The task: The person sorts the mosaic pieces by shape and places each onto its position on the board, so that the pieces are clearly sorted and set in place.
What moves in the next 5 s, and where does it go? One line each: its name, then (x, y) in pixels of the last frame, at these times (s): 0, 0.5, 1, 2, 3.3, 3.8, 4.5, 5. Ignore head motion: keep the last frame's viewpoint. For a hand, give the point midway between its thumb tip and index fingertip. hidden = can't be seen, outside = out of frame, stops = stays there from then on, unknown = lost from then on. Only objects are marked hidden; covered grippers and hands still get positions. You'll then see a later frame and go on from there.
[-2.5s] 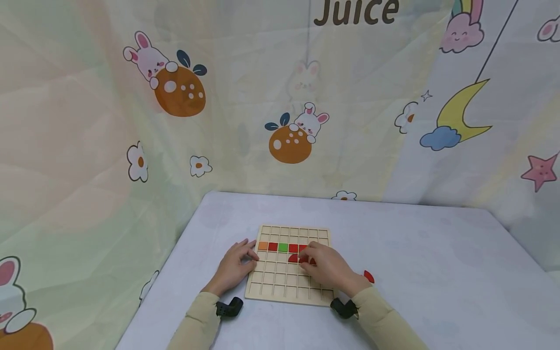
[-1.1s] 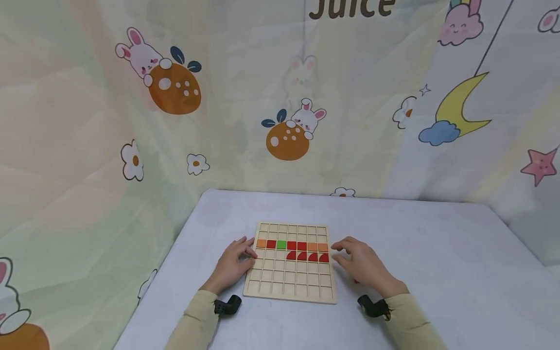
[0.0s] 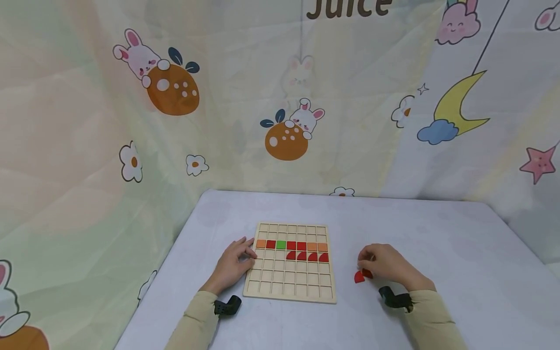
red quarter-circle mosaic piece: (367, 273) (366, 272) (365, 269) (348, 263) (344, 262) (343, 260) (339, 254) (324, 248)
right hand: (362, 266) (370, 272) (371, 275) (354, 266) (347, 267) (346, 264) (342, 257) (325, 252)

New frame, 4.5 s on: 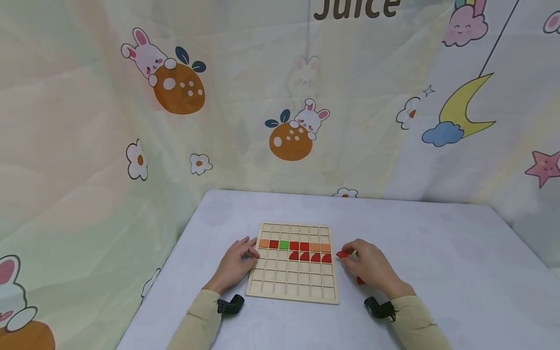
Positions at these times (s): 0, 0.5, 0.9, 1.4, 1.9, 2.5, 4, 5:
red quarter-circle mosaic piece: (342, 255) (327, 248) (315, 248) (301, 248) (292, 250) (285, 253) stops
right hand: (345, 258) (329, 252) (314, 253) (299, 253) (292, 253) (285, 256) (289, 255) (320, 255)

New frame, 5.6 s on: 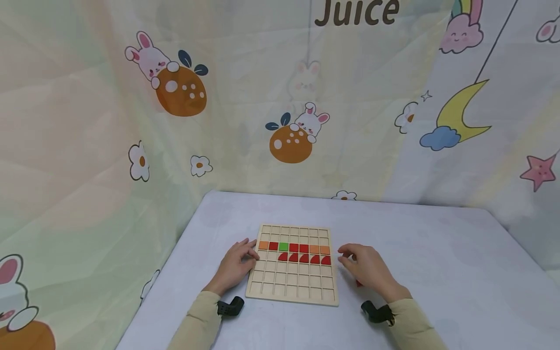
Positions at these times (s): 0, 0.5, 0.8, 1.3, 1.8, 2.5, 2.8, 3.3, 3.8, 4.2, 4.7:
red quarter-circle mosaic piece: (359, 283) (359, 283) (359, 283) (359, 283) (359, 283) (359, 280) (359, 280) (358, 279) (352, 274) (349, 273) (347, 266)
right hand: (341, 258) (352, 257) (360, 261) (365, 268) (367, 278) (365, 281) (365, 282) (363, 283) (357, 279) (352, 278) (350, 270)

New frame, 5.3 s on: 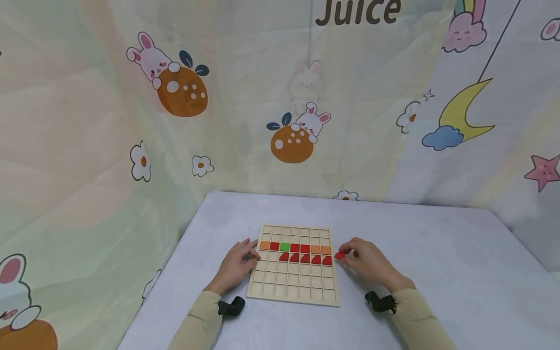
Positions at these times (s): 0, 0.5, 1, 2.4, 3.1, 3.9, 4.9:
red quarter-circle mosaic piece: (339, 256) (328, 246) (320, 244) (298, 244) (289, 248) (278, 252) (274, 256)
right hand: (343, 259) (330, 248) (321, 247) (300, 247) (290, 250) (279, 255) (275, 258)

